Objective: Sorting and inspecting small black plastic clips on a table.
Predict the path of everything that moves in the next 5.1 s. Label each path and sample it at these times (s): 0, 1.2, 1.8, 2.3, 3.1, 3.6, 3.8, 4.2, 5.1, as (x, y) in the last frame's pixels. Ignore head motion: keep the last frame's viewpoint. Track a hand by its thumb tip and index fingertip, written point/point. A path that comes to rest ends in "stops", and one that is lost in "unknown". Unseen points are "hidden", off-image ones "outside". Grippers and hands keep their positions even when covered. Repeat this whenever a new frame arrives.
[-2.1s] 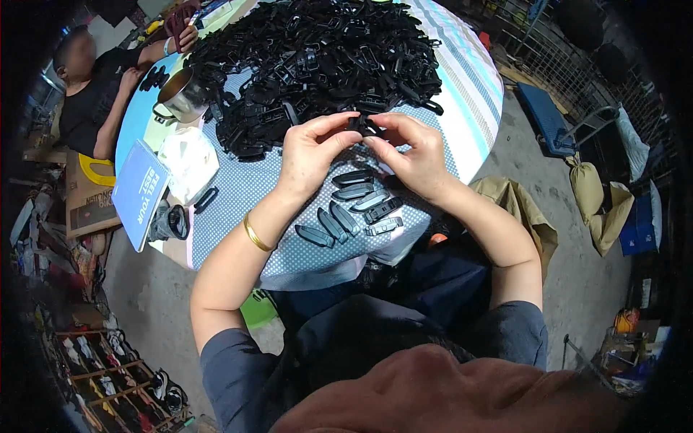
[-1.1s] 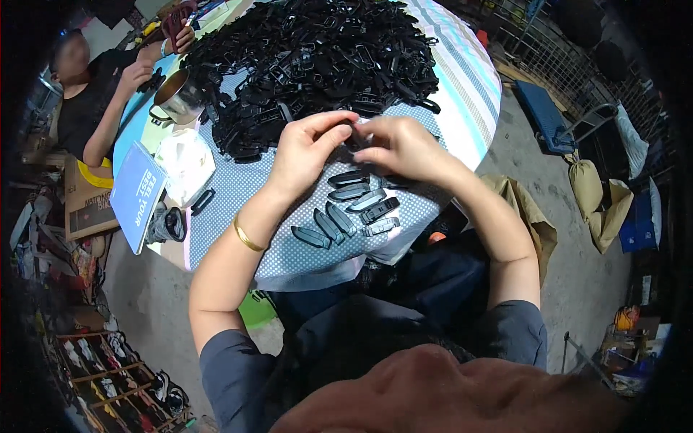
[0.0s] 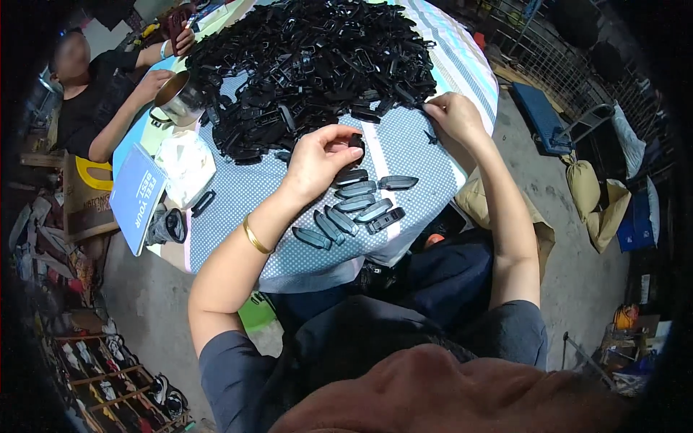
black plastic clip: (355, 146) (353, 130) (353, 144) (348, 175) stops
left hand: (357, 155)/(358, 137) (346, 135)/(347, 117) (346, 141)/(355, 127) (357, 156)/(351, 129) (339, 131)/(346, 131) (348, 144)/(352, 132) (344, 138)/(348, 123) (337, 133)/(336, 113) (341, 132)/(349, 116)
right hand: (428, 108)/(435, 108) (360, 150)/(359, 127) (350, 165)/(357, 149) (377, 125)/(376, 107) (385, 109)/(379, 95) (375, 100)/(374, 79) (358, 122)/(357, 106) (359, 140)/(357, 123) (356, 156)/(355, 135)

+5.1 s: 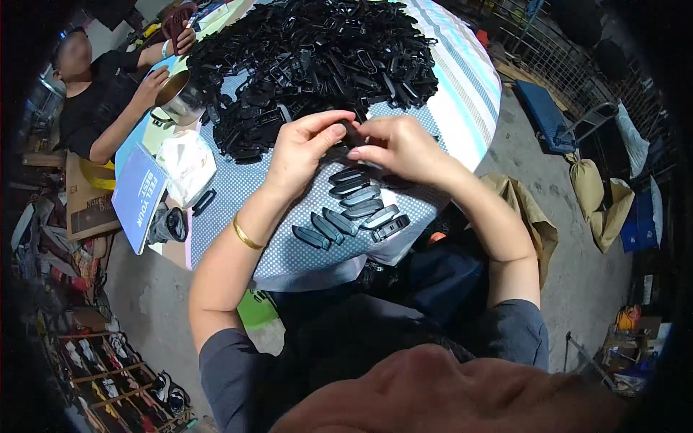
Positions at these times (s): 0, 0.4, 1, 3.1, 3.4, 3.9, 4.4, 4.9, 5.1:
black plastic clip: (351, 134) (354, 161) (358, 197) stops
black plastic clip: hidden hidden (326, 129) hidden (351, 187) stops
black plastic clip: hidden hidden hidden hidden hidden hidden (336, 114) (348, 123) (349, 125)
left hand: (341, 131)/(350, 115) (361, 184)/(361, 174) (319, 128)/(319, 113) (363, 178)/(362, 166) (316, 133)/(312, 120) (343, 129)/(347, 118) (326, 120)/(326, 109) (343, 134)/(345, 114) (344, 135)/(343, 113)
right hand: (357, 155)/(356, 133) (388, 138)/(385, 116) (352, 144)/(340, 126) (359, 125)/(357, 105) (383, 129)/(369, 106) (382, 157)/(382, 144) (368, 136)/(363, 124) (365, 126)/(355, 125) (361, 130)/(352, 130)

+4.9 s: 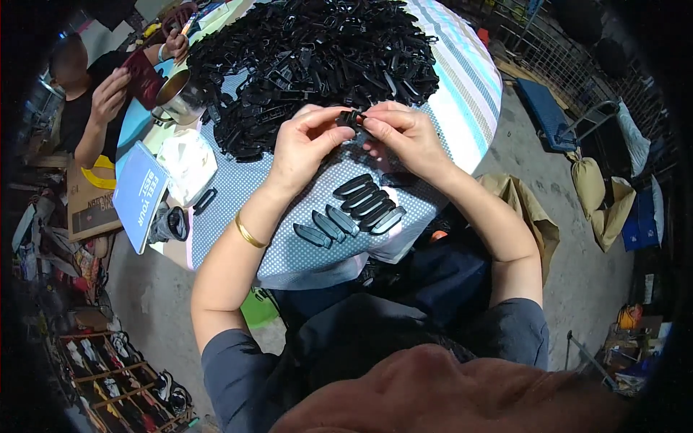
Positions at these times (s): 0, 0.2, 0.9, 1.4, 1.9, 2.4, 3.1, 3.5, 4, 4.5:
black plastic clip: (350, 120) (350, 122) (347, 129) (326, 189) stops
black plastic clip: hidden hidden hidden hidden hidden (329, 110) (342, 117) (344, 120) (303, 201) (303, 201)
left hand: (345, 132)/(346, 112) (345, 132)/(345, 110) (336, 126)/(343, 111) (330, 139)/(318, 135) (323, 130)/(319, 120) (330, 123)/(332, 101) (334, 127)/(337, 106) (332, 119)/(338, 99) (314, 168)/(317, 157) (319, 135)/(312, 120)
right hand: (366, 124)/(357, 123) (362, 128)/(353, 127) (346, 153)/(345, 131) (356, 159)/(346, 145) (358, 135)/(351, 114) (359, 114)/(360, 94) (355, 134)/(353, 113) (342, 142)/(345, 115) (340, 172)/(325, 149) (381, 137)/(381, 131)

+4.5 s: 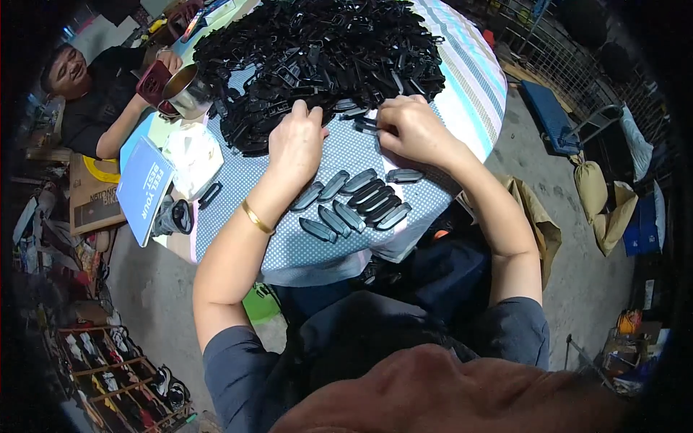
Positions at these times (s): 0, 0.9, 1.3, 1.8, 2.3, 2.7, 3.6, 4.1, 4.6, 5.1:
black plastic clip: hidden (342, 121) (353, 116) (350, 114) (355, 123) (354, 126) (360, 175) stops
black plastic clip: hidden hidden hidden hidden hidden hidden hidden (335, 121) (383, 163) (365, 124)
left hand: (325, 131)/(318, 116) (343, 124)/(341, 112) (343, 123)/(343, 99) (343, 123)/(342, 100) (339, 119)/(351, 104) (343, 128)/(352, 110) (279, 108)/(280, 82) (324, 117)/(334, 109) (376, 164)/(377, 154) (358, 130)/(359, 108)
right hand: (386, 135)/(385, 129) (357, 134)/(353, 114) (360, 128)/(360, 105) (358, 132)/(362, 113) (350, 146)/(352, 126) (352, 150)/(348, 127) (366, 140)/(365, 132) (360, 114)/(356, 108) (384, 104)/(378, 99) (377, 128)/(370, 124)

